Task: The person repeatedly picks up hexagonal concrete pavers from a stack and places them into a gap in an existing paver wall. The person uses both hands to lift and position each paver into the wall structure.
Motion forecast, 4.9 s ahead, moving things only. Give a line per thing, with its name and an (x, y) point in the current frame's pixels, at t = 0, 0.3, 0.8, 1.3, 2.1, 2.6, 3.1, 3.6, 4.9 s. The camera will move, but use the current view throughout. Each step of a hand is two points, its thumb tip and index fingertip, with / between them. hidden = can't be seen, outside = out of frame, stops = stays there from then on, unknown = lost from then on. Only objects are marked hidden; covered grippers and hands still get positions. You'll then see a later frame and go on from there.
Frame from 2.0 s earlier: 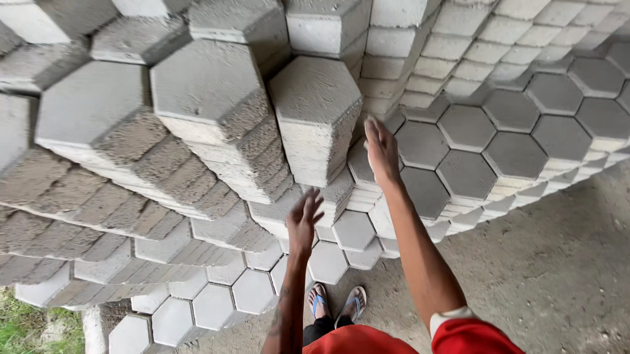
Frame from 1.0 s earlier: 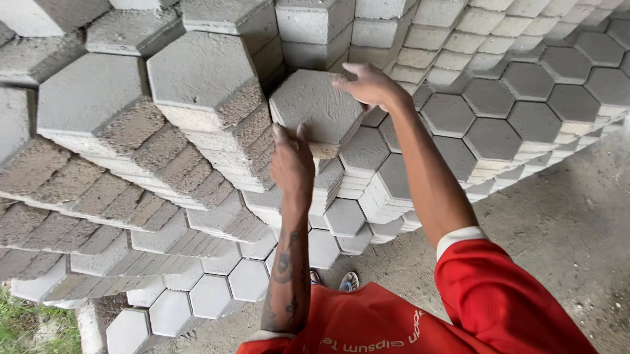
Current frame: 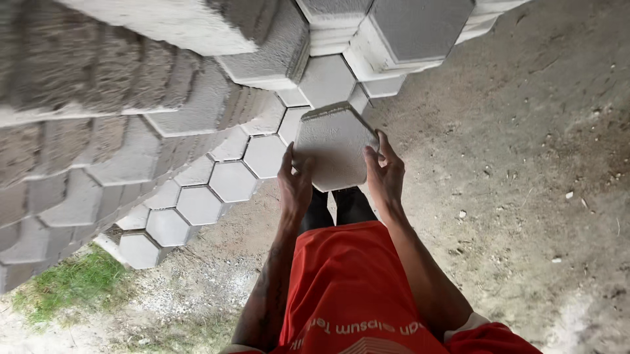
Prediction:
gray hexagonal concrete paver: (335, 148) (335, 122) (330, 99) (328, 96) (327, 78) stops
gray hexagonal concrete paver: outside outside outside outside outside outside outside outside (333, 89)
left hand: (315, 156)/(297, 142) (317, 125)/(304, 113) (324, 110)/(303, 88) (322, 116)/(323, 94) (317, 119)/(307, 107) (175, 108)/(134, 69) (101, 93)/(74, 66) (145, 85)/(119, 70) (313, 95)/(300, 91)
right hand: (365, 150)/(375, 131) (355, 119)/(361, 106) (341, 106)/(360, 87) (343, 120)/(335, 96) (335, 119)/(333, 104) outside (266, 106)/(264, 103) outside (352, 91)/(360, 80)

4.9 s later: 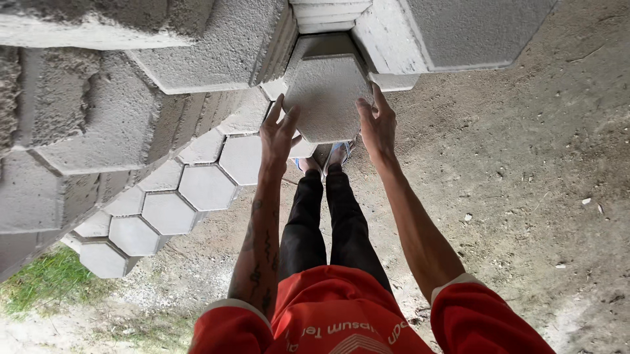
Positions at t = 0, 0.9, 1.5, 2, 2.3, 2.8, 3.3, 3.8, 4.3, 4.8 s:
gray hexagonal concrete paver: (328, 98) (323, 79) (326, 79) (326, 70) (324, 56) stops
gray hexagonal concrete paver: hidden hidden hidden hidden hidden hidden hidden (107, 220) (324, 155) (321, 103)
left hand: (298, 106)/(281, 94) (306, 111)/(311, 82) (314, 132)/(315, 96) (308, 127)/(314, 96) (271, 144)/(262, 125) unknown
right hand: (356, 100)/(369, 82) (334, 118)/(335, 89) (342, 131)/(359, 96) (350, 143)/(364, 116) (275, 96)/(298, 55) unknown

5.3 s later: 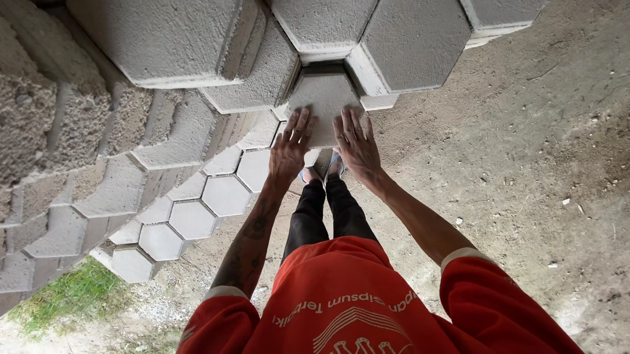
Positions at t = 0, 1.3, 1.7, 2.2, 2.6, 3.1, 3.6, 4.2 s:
gray hexagonal concrete paver: (157, 34) (136, 86) (179, 80) (286, 174) (331, 145) (333, 142) (331, 108) (342, 103)
left hand: (308, 147)/(315, 119) (168, 137)/(166, 121) (164, 122)/(124, 87) (250, 186)/(222, 148) (302, 149)/(288, 129) (325, 175)/(320, 144) (318, 148)/(321, 114) (260, 136)/(255, 119)
right hand: (338, 145)/(333, 119) (219, 146)/(246, 103) (238, 26)/outside (339, 144)/(353, 118) (364, 129)/(370, 118) (337, 172)/(342, 139) (351, 142)/(342, 115) (267, 19)/outside

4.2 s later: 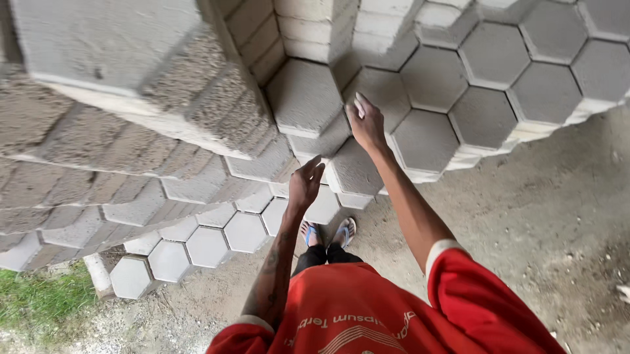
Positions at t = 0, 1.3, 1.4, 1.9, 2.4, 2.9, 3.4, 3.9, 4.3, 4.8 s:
gray hexagonal concrete paver: (304, 95) (349, 166) (361, 177) (370, 177) (373, 168) (375, 164) (363, 166) stops
gray hexagonal concrete paver: (108, 39) (108, 39) (108, 39) (108, 39) (108, 39) (108, 39) (108, 39) (22, 46) (101, 83) (86, 133)
left hand: (324, 165)/(322, 156) (324, 167)/(313, 158) (339, 173)/(326, 166) (355, 189)/(337, 168) (360, 200)/(366, 175) (360, 197)/(370, 169) (178, 171)/(145, 144) (40, 178)/(5, 125) (70, 133)/(41, 106) (52, 179)/(58, 146)
right hand: (349, 105)/(356, 94) (378, 166)/(389, 158) (390, 180)/(398, 175) (386, 190)/(404, 176) (374, 202)/(383, 181) (377, 200)/(388, 176) (297, 140)/(307, 122) (83, 48)/(152, 27) (197, 86)/(232, 83) (99, 80)/(113, 22)

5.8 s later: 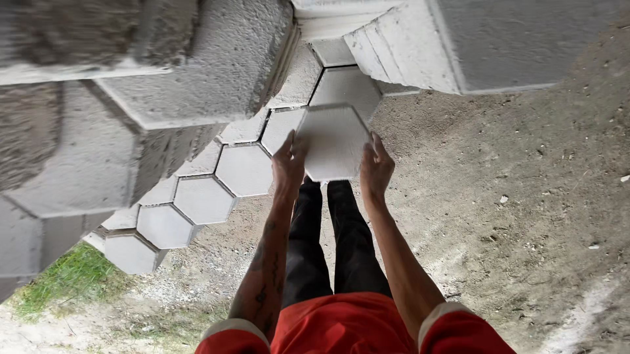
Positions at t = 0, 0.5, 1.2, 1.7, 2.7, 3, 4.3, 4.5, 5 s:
gray hexagonal concrete paver: (333, 143) (326, 93) (324, 75) (325, 73) (324, 62) (324, 62) (324, 62) (324, 62) hidden
gray hexagonal concrete paver: hidden hidden hidden hidden hidden hidden (334, 158) (333, 119) (330, 91)
left hand: (304, 143)/(294, 127) (305, 102)/(287, 81) (308, 104)/(305, 82) (311, 113)/(310, 93) unknown
right hand: (364, 146)/(369, 132) (351, 105)/(367, 82) (342, 107)/(336, 85) (347, 112)/(339, 83) unknown

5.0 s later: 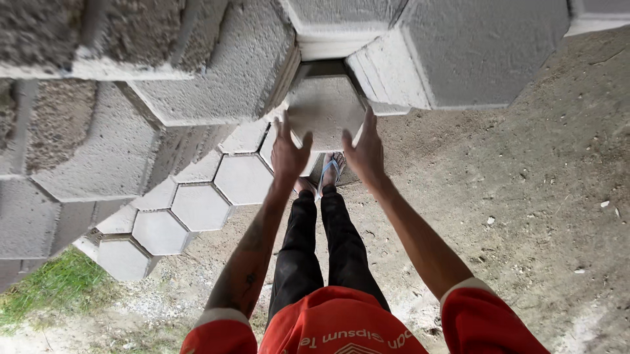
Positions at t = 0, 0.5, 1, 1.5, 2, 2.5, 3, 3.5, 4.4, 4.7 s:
gray hexagonal concrete paver: (326, 113) (324, 106) (325, 85) (325, 85) (325, 85) (325, 85) (325, 85) (325, 85) hidden hidden
gray hexagonal concrete paver: hidden hidden hidden hidden hidden hidden (315, 221) (332, 133) (327, 93) (327, 91)
left hand: (311, 135)/(284, 109) (314, 137)/(316, 111) (318, 150)/(311, 117) unknown
right hand: (341, 131)/(368, 105) (341, 139)/(337, 109) (333, 146)/(340, 114) unknown

